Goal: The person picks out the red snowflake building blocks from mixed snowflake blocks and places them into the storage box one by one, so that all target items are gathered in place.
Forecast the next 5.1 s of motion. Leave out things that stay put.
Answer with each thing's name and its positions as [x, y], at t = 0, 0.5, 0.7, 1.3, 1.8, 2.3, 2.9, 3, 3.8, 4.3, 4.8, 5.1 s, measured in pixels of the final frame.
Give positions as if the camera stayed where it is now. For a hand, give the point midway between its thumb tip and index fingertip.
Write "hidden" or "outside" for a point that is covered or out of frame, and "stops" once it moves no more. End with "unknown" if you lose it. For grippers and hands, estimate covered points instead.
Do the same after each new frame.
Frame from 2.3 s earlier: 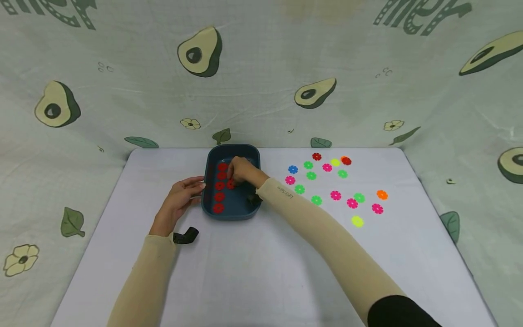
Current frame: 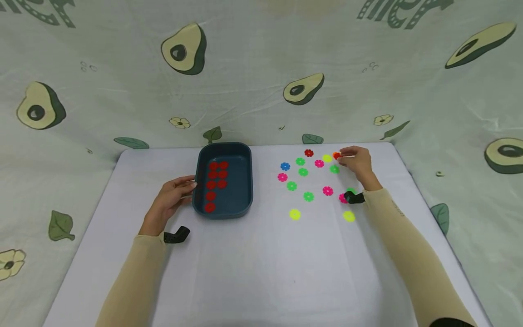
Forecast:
red snowflake block: [337, 156] [337, 156] [337, 156] [341, 158] [338, 162] [310, 161] [270, 167] [263, 168] [224, 181] [222, 187] [223, 191] [223, 193]
right hand: [344, 156] [345, 152] [344, 153] [348, 156] [345, 158] [316, 158] [274, 165] [267, 166] [226, 179] [223, 185] [223, 190] [223, 192]

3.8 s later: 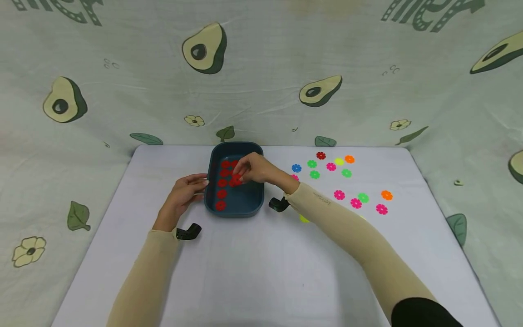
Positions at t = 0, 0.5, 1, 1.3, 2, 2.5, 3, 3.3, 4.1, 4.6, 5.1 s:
red snowflake block: [237, 180] [234, 186] [234, 190] [234, 192] stops
right hand: [239, 179] [236, 185] [235, 189] [234, 191] [240, 181] [272, 173] [308, 168] [321, 165] [329, 154] [322, 153] [322, 153]

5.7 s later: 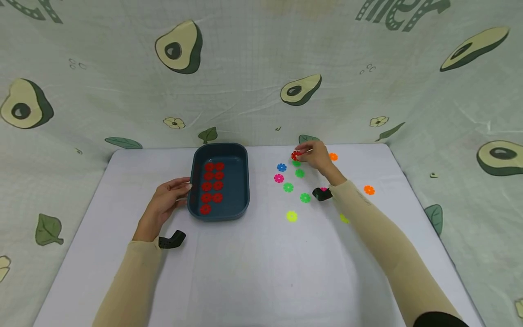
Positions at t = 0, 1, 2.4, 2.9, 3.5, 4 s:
red snowflake block: [296, 155] [250, 172] [213, 196] [213, 199] [215, 206] [218, 208]
right hand: [299, 154] [253, 171] [214, 196] [213, 199] [214, 205] [215, 206]

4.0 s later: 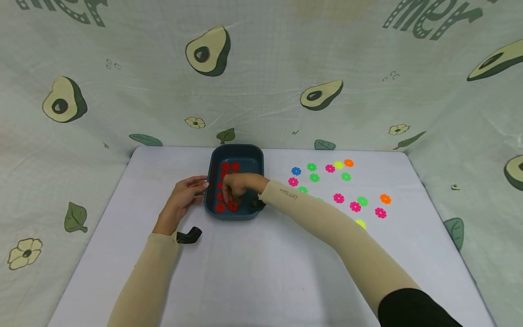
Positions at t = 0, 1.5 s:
right hand: [231, 206] [289, 190]

